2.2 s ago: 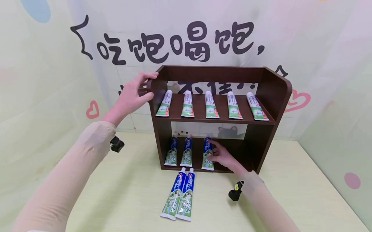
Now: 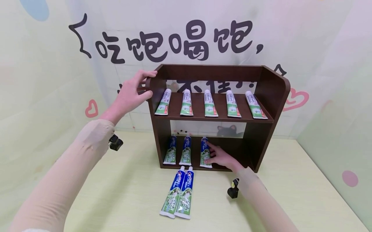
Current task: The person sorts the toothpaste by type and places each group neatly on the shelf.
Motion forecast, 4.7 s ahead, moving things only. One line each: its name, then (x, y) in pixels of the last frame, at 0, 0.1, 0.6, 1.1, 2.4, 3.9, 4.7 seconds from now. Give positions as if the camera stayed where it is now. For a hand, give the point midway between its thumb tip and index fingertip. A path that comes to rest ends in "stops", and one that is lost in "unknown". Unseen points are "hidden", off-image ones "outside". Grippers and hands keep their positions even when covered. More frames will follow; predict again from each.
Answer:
right hand: (200, 150) (200, 150) (200, 150) (200, 150) (198, 150) (180, 176) (179, 180)

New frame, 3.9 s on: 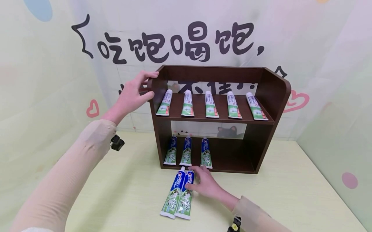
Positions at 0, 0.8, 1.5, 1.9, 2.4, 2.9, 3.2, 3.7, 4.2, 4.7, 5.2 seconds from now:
blue and green toothpaste tube: (186, 195) (188, 195) (199, 200) (203, 202) (203, 203) (202, 204) (201, 204) (201, 204) (201, 204) (202, 198) (205, 188)
right hand: (181, 176) (180, 180) (186, 186) (188, 188) (192, 187) (191, 193) (189, 195) (188, 193) (190, 192) (192, 188) (197, 180)

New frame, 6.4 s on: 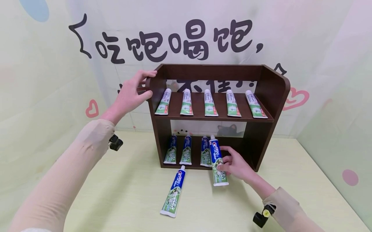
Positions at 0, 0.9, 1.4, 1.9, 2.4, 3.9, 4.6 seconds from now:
blue and green toothpaste tube: (217, 162) (222, 151) (224, 149) (223, 149) stops
right hand: (212, 156) (217, 147) (218, 145) (218, 145) (219, 146) (219, 149) (218, 150)

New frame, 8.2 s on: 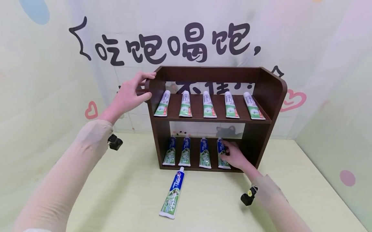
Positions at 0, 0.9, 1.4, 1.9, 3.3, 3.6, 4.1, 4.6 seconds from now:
blue and green toothpaste tube: (174, 193) (174, 193) (174, 193) (174, 193) (179, 196) (181, 199) stops
right hand: (214, 147) (187, 157) (179, 165) (173, 170) (167, 180) (167, 183) (167, 184) (171, 188)

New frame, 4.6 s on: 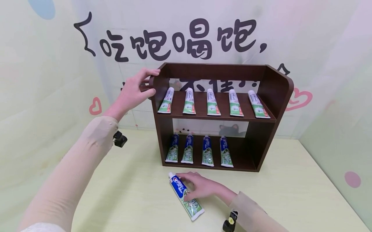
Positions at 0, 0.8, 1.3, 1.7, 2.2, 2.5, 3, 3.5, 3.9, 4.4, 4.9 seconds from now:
blue and green toothpaste tube: (185, 197) (184, 198) (186, 199) (186, 199) (187, 199) (186, 199) (187, 199) (189, 196) (193, 187) (199, 174) (209, 163)
right hand: (174, 185) (172, 190) (173, 190) (173, 190) (174, 189) (174, 189) (175, 188) (178, 185) (184, 178) (193, 167) (203, 157)

